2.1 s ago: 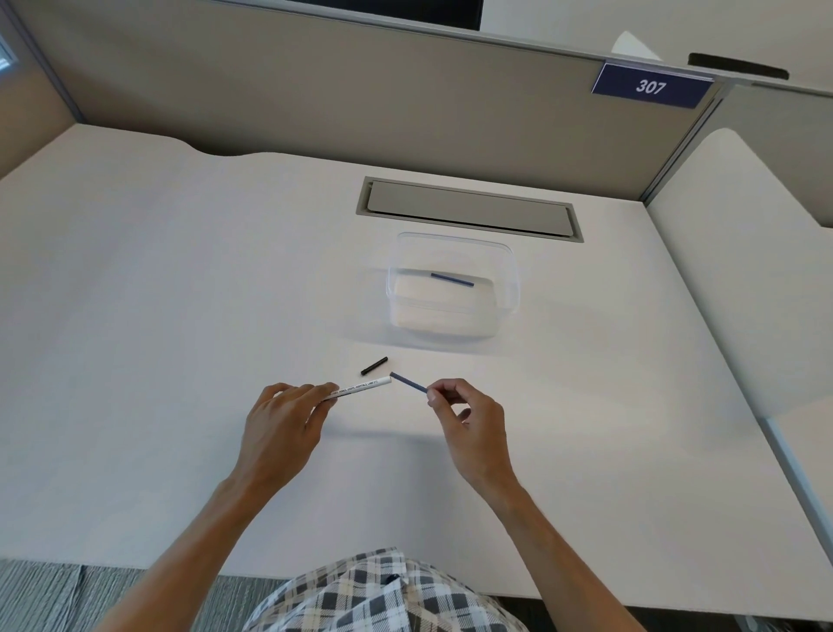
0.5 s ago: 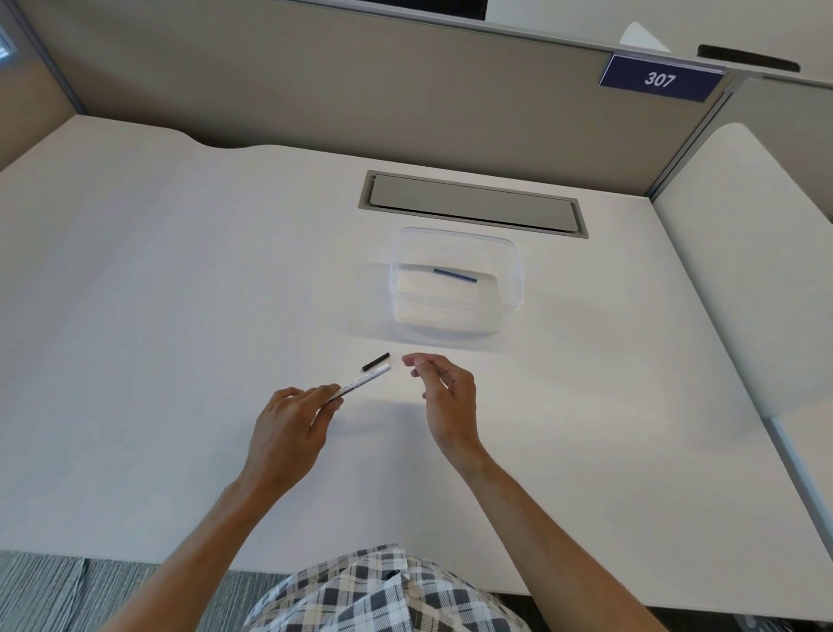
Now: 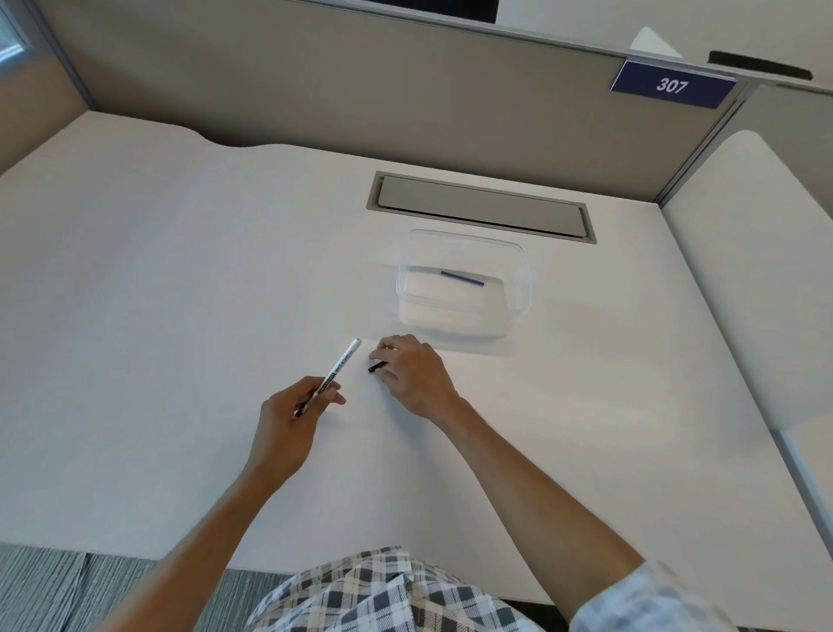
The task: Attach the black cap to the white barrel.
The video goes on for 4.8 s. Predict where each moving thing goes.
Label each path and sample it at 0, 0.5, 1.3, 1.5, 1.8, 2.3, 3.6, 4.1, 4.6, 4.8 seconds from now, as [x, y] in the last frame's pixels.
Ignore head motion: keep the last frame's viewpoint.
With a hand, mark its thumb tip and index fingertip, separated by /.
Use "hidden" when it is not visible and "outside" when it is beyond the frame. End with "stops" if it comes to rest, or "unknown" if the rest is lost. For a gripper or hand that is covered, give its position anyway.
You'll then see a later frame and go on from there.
white marker barrel: [328, 378] [334, 382] [358, 391] [360, 391] [360, 394] [363, 396] [377, 394] [383, 397] stops
black end cap: [379, 366] [394, 352] [413, 355] [415, 355] [415, 358] [412, 367] [432, 380] [437, 387] [443, 386] [444, 387]
left hand: [330, 388]/[340, 392] [331, 395]/[342, 397] [351, 401]/[360, 412] [354, 402]/[362, 412] [354, 405]/[363, 414] [354, 408]/[362, 413] [358, 404]/[368, 388] [366, 404]/[378, 396] stops
right hand: [383, 367]/[372, 358] [396, 350]/[395, 341] [427, 352]/[433, 349] [429, 352]/[434, 350] [429, 353]/[434, 351] [420, 368]/[415, 363] [443, 373]/[441, 382] [444, 370]/[435, 401] [443, 389]/[443, 394] [446, 389]/[442, 393]

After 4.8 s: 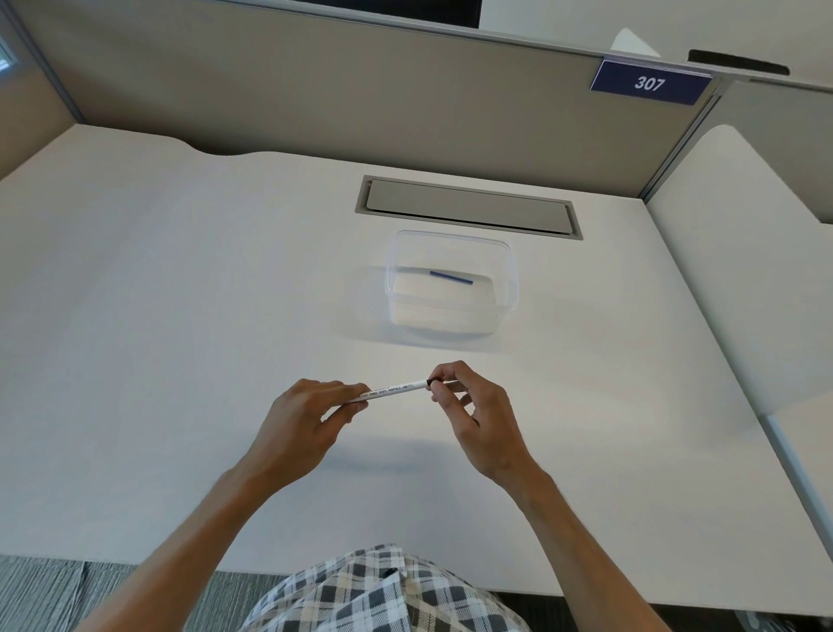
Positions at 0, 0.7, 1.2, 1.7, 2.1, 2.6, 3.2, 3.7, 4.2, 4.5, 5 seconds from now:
left hand: [357, 401]/[369, 390] [358, 396]/[369, 388] [362, 397]/[372, 392] [361, 395]/[371, 392] [367, 396]/[377, 393] [367, 398]/[376, 397] [363, 397]/[375, 393] [364, 395]/[374, 391] [365, 395]/[374, 392] [366, 398]/[373, 396] [383, 408]/[373, 412]
right hand: [434, 384]/[431, 389] [437, 373]/[430, 398] [435, 381]/[432, 403] [441, 372]/[433, 405] [444, 379]/[441, 403] [439, 372]/[437, 414] [440, 381]/[436, 407] [448, 370]/[438, 404] [448, 381]/[438, 409] [441, 377]/[438, 421] [446, 384]/[446, 418]

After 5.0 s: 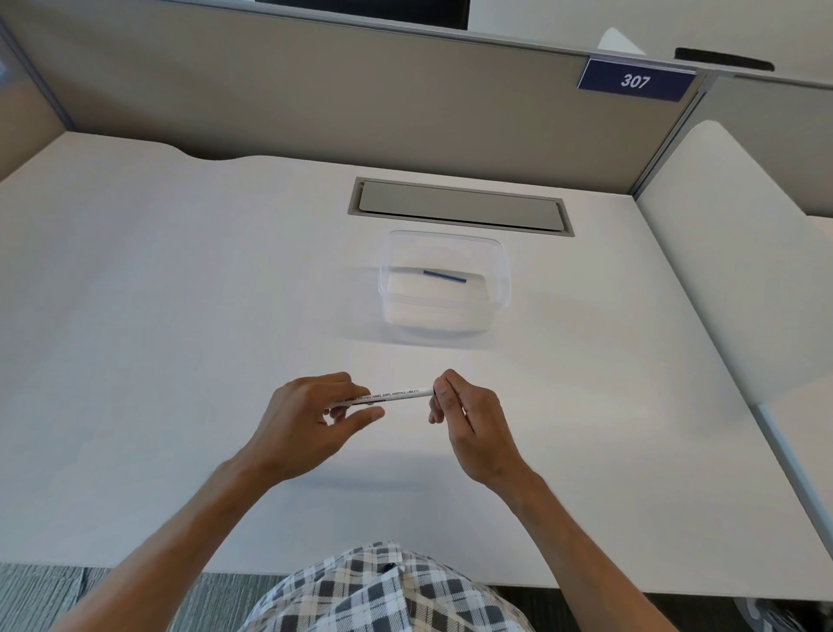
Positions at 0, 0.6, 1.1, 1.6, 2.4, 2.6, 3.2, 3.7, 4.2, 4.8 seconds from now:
right hand: [440, 380]/[441, 413] [436, 385]/[449, 418] [449, 374]/[439, 385] [436, 381]/[441, 408] [440, 382]/[440, 406] [441, 379]/[450, 415] [437, 380]/[441, 405] [434, 379]/[452, 415] [435, 381]/[441, 410] [439, 371]/[451, 413]

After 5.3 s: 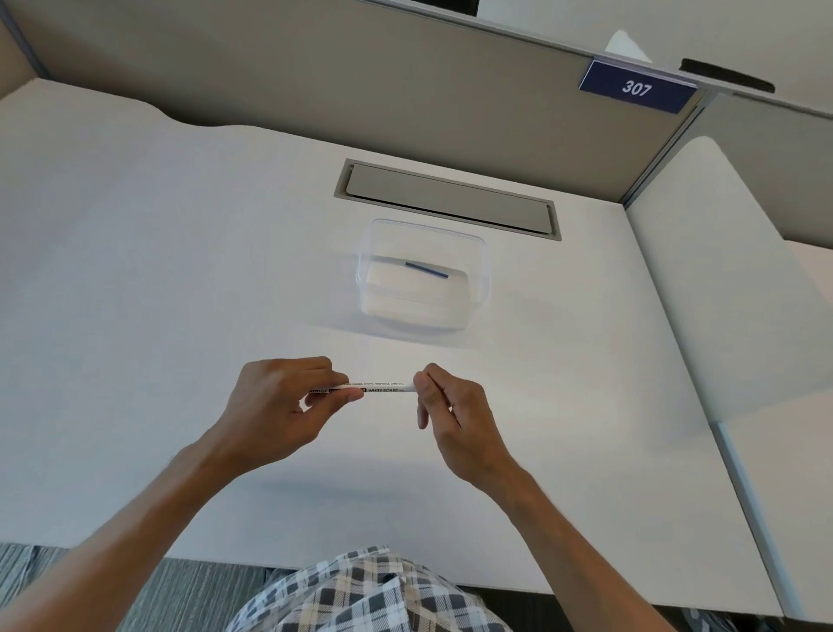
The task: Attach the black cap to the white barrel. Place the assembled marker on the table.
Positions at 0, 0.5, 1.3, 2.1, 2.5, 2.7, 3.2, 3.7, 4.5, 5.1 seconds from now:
white marker barrel: [366, 387] [375, 376] [369, 363] [372, 363] [376, 364] [381, 362] [386, 356] [384, 363] [394, 356] [423, 385]
left hand: [355, 385]/[344, 397] [374, 376]/[359, 380] [363, 364]/[347, 365] [366, 363]/[357, 378] [366, 362]/[346, 364] [370, 363]/[356, 361] [373, 361]/[373, 372] [374, 363]/[365, 374] [379, 361]/[381, 370] [415, 407]/[411, 405]
right hand: [422, 374]/[428, 411] [430, 363]/[444, 401] [427, 357]/[442, 394] [442, 356]/[446, 390] [436, 351]/[450, 392] [438, 347]/[442, 389] [444, 337]/[434, 349] [451, 347]/[456, 387] [444, 336]/[439, 342] [456, 332]/[451, 364]

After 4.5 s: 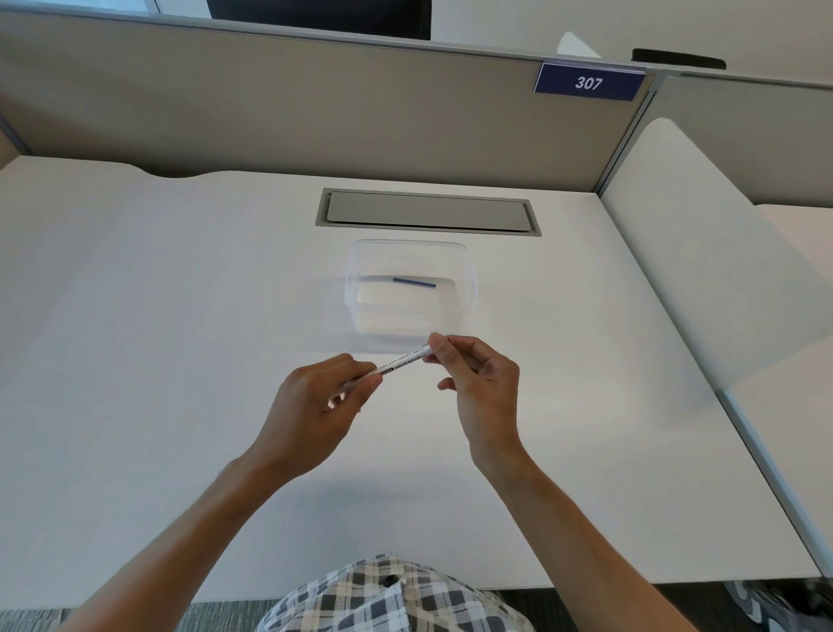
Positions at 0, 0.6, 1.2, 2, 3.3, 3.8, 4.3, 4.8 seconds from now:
white marker barrel: [388, 367] [421, 392] [418, 399] [414, 380] hidden hidden hidden hidden
black end cap: hidden [450, 350] [440, 347] hidden hidden hidden hidden [416, 349]
left hand: [373, 374]/[377, 383] [416, 415]/[412, 414] [397, 430]/[388, 408] [348, 425]/[340, 386] stops
right hand: [433, 341]/[429, 348] [446, 336]/[444, 368] [438, 333]/[437, 380] [418, 348]/[426, 376] [409, 339]/[414, 380] [408, 339]/[412, 380] [406, 341]/[413, 379] [399, 345]/[415, 379]

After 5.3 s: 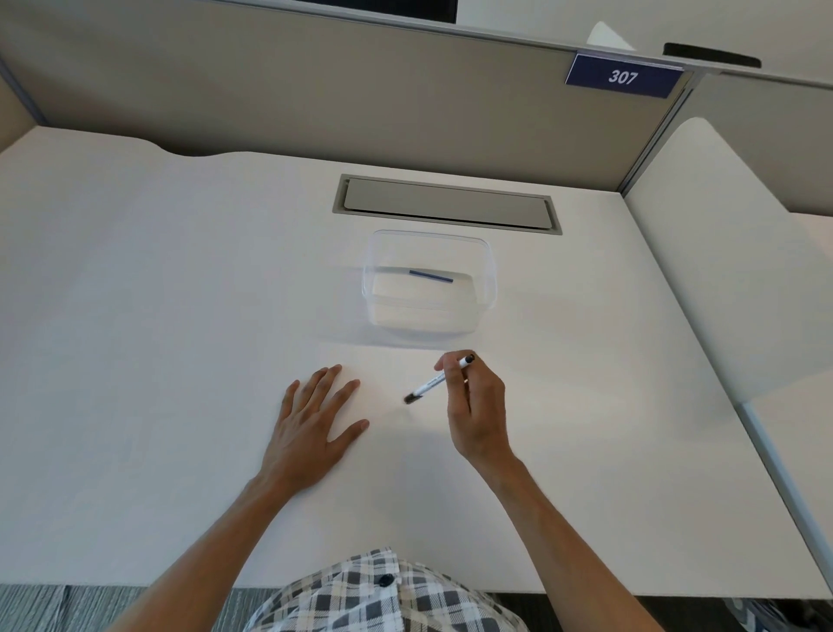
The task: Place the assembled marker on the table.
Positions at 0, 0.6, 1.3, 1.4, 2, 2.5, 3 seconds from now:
white marker barrel: [437, 379] [433, 398] [412, 409] [413, 409] [413, 419] stops
black end cap: [470, 358] hidden hidden hidden [423, 472] [407, 473] [414, 472]
right hand: [453, 360]/[439, 376] [440, 411]/[443, 409] [412, 413]/[420, 419] [413, 407]/[419, 415] [408, 399]/[419, 415] stops

